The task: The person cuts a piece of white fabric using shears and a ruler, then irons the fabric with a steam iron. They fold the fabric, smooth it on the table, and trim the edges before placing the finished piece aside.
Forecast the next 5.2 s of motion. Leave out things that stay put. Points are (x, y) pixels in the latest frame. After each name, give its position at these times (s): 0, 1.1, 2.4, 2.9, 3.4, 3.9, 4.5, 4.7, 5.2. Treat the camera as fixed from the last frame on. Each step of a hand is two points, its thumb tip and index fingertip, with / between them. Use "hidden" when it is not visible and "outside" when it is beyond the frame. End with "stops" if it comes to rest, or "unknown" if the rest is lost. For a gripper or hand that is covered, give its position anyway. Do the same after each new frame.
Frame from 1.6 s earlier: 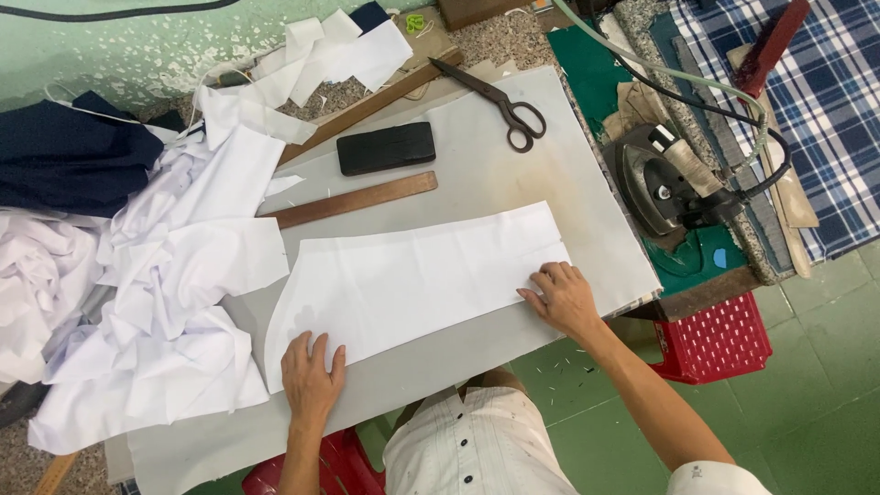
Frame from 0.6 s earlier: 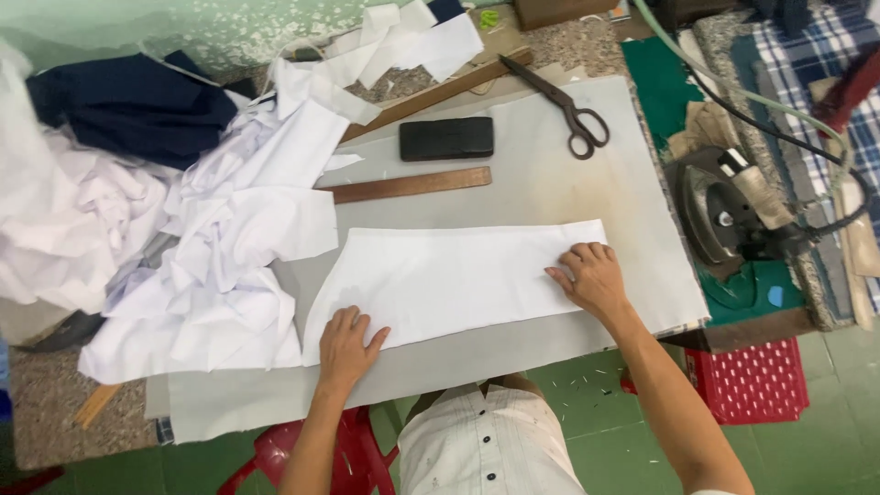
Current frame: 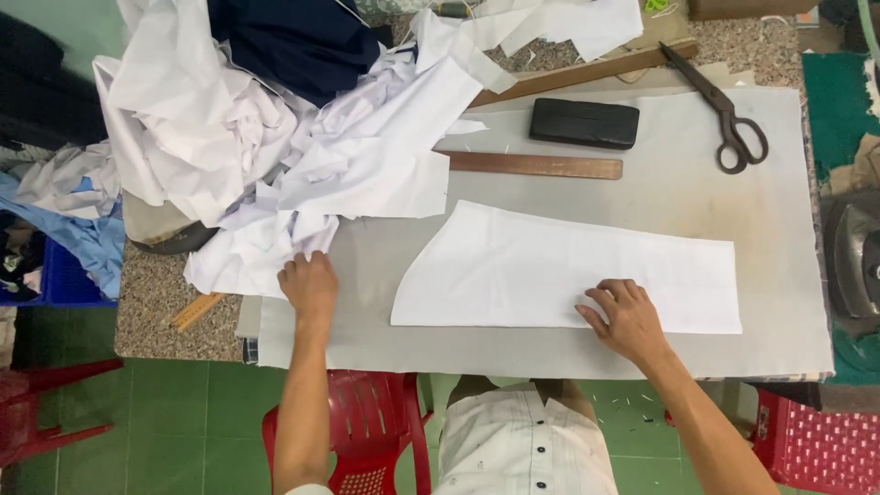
folded white fabric sleeve piece: (557, 275) (554, 283) (548, 292) (551, 293) (551, 292) (551, 292) (551, 292) (551, 292) (531, 283)
steam iron: (859, 268) (859, 268) (859, 268) (859, 268) (859, 268) (876, 261) (866, 257) (797, 244) (788, 230)
left hand: (331, 259)/(326, 260) (458, 315)/(443, 312) (520, 308)/(504, 294) (513, 300)/(501, 289) (538, 297)/(525, 272) (776, 416)/(767, 369) (690, 364)/(652, 363) (659, 350)/(630, 341) (615, 309)/(595, 297)
right hand: (580, 308)/(588, 296) (562, 314)/(574, 299) (639, 353)/(654, 355) (644, 301)/(662, 310) (805, 294)/(834, 285) outside (863, 241)/outside (792, 232)/(812, 212) (646, 309)/(652, 296)

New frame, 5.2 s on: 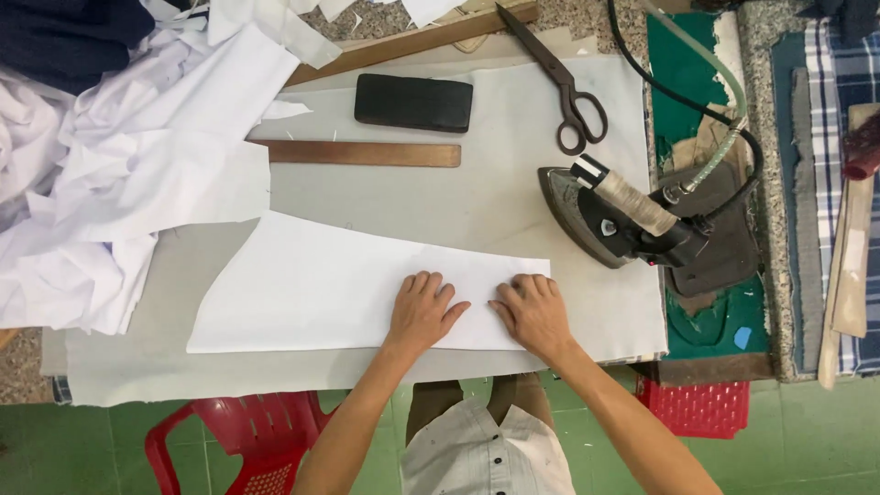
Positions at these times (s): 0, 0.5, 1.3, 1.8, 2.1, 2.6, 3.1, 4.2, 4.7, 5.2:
steam iron: (619, 217) (619, 217) (619, 217) (619, 217) (619, 217) (605, 212) (610, 213) (604, 214) (428, 325) (341, 333)
black rectangular weight block: (413, 103) (413, 103) (413, 103) (413, 103) (413, 103) (415, 102) (446, 190) (537, 310) stops
left hand: (466, 307)/(448, 294) (422, 302)/(401, 269) (222, 213)/(200, 195) (353, 273)/(341, 256) (342, 249)/(329, 232) (407, 137)/(439, 86) (475, 207)/(464, 161) (356, 317)/(340, 315) (311, 310)/(297, 281) (232, 305)/(210, 284)
right hand: (496, 304)/(503, 289) (477, 314)/(482, 281) (478, 321)/(483, 282) (467, 309)/(472, 281) (506, 280)/(509, 256) (597, 205)/(619, 184) (588, 211)/(608, 181) (587, 216)/(599, 169) (409, 346)/(408, 302) (320, 354)/(334, 320)

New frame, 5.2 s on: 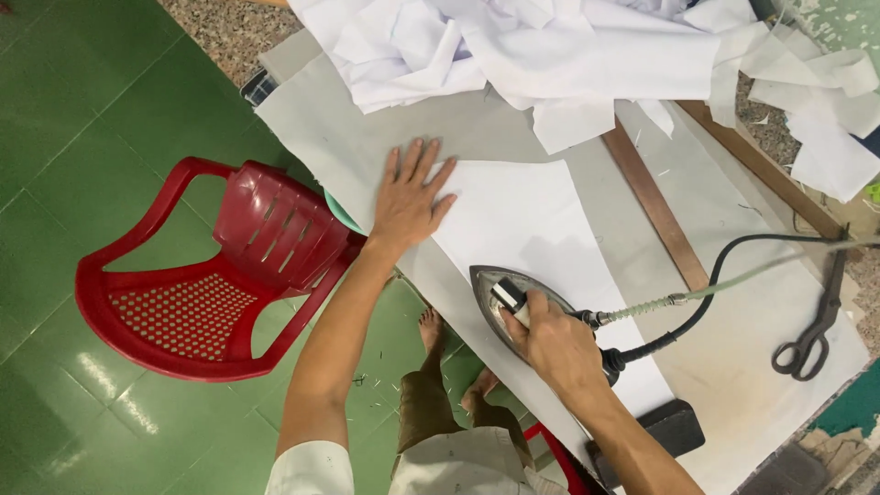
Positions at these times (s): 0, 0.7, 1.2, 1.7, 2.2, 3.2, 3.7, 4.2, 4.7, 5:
steam iron: (533, 319) (601, 361) (603, 358) (578, 357) (512, 297) (506, 299) (490, 280) (448, 225) (422, 198) (416, 191)
black rectangular weight block: (646, 441) (646, 441) (646, 441) (646, 441) (646, 441) (646, 439) (543, 356) (523, 323) (413, 314) (312, 271)
left hand: (455, 195)/(453, 158) (505, 372)/(501, 333) (390, 245)/(369, 219) (480, 318)/(480, 274) (412, 228)/(408, 193) (629, 446)/(633, 457) (539, 388)/(574, 379) (506, 341)/(551, 329) (386, 345)/(392, 295) (282, 281)/(300, 242)
right hand: (506, 316)/(532, 301) (579, 356)/(602, 334) (584, 359)/(605, 336) (555, 361)/(575, 335) (480, 291)/(509, 279) (469, 287)/(497, 275) (452, 258)/(484, 257) (408, 210)/(439, 208) (383, 180)/(416, 176) (379, 173)/(410, 171)

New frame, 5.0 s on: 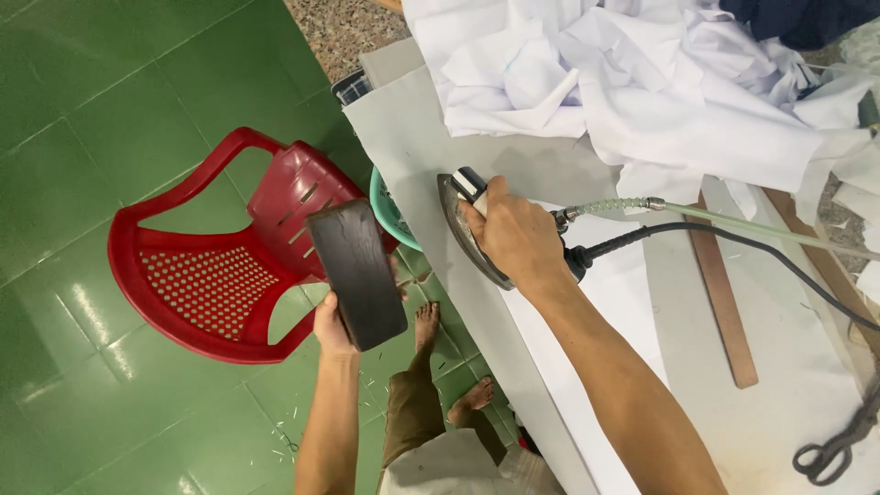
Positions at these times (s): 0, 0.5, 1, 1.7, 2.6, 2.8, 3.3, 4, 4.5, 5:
steam iron: (498, 230) (514, 254) (568, 377) (598, 451) (612, 479) outside outside outside outside outside
black rectangular weight block: (357, 275) (415, 182) (487, 233) (487, 233) (487, 233) (487, 233) (487, 233) (487, 233) (476, 224) (466, 207)
left hand: (343, 290)/(366, 254) (418, 217)/(416, 172) (513, 312)/(521, 282) outside outside outside outside (495, 468)/(504, 456) (488, 285)/(509, 240) (474, 245)/(507, 220)
right hand: (467, 205)/(496, 208) (471, 244)/(504, 236) (536, 369)/(558, 358) (566, 442)/(592, 421) (587, 461)/(608, 454) (600, 481)/(619, 473) outside outside outside outside/(623, 481)

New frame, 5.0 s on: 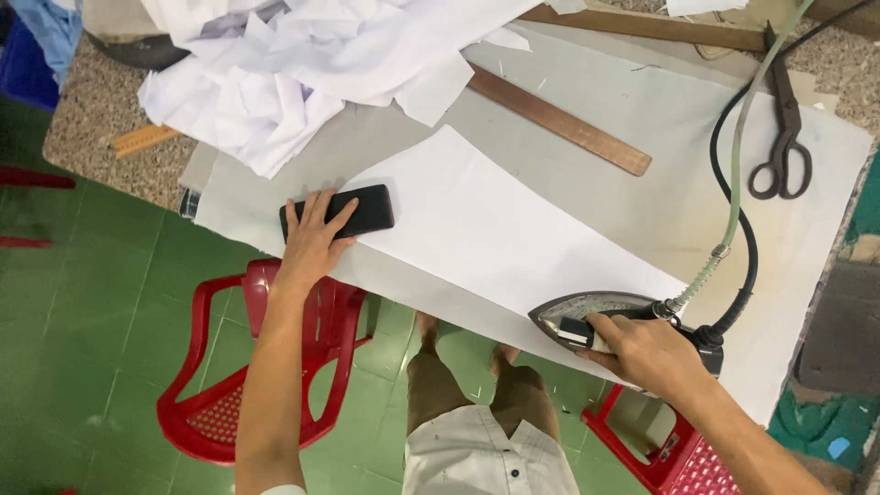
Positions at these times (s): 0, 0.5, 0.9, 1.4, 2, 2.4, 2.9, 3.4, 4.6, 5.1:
steam iron: (616, 333) (469, 279) (366, 240) (344, 235) (340, 235) (342, 234) (341, 231) (360, 240) (639, 361) (626, 366)
black rectangular weight block: (337, 214) (270, 188) (271, 192) (271, 191) (271, 210) (268, 206) (260, 199) (273, 210) (491, 301) (466, 288)
left hand: (352, 237)/(356, 201) (286, 199)/(273, 165) (286, 200)/(271, 165) (284, 200)/(268, 165) (280, 213)/(248, 179) (259, 209)/(227, 189) (278, 214)/(263, 169) (290, 216)/(266, 179) (492, 338)/(531, 295) (473, 321)/(503, 279)
right hand: (588, 350)/(590, 321) (436, 292)/(451, 269) (330, 252)/(348, 230) (313, 245)/(325, 215) (306, 244)/(318, 210) (309, 244)/(321, 213) (307, 247)/(325, 215) (339, 252)/(355, 235) (619, 386)/(624, 363) (595, 374)/(610, 360)

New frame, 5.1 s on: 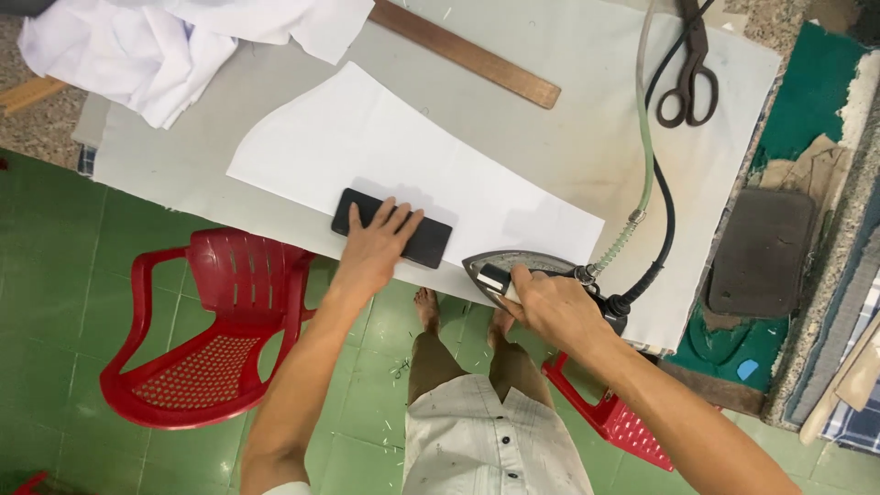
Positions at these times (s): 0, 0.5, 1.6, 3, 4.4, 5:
steam iron: (539, 289) (572, 302) (575, 306) (555, 265) (591, 283) (663, 263)
black rectangular weight block: (392, 228) (439, 244) (437, 245) (441, 236) (448, 244) (545, 295)
left hand: (395, 259)/(423, 214) (435, 274)/(468, 232) (438, 278)/(466, 231) (444, 268)/(473, 241) (450, 273)/(478, 250) (546, 323)/(579, 304)
right hand: (509, 299)/(525, 285) (537, 317)/(554, 298) (534, 322)/(550, 301) (565, 225)/(581, 256) (600, 251)/(610, 276) (671, 234)/(691, 253)

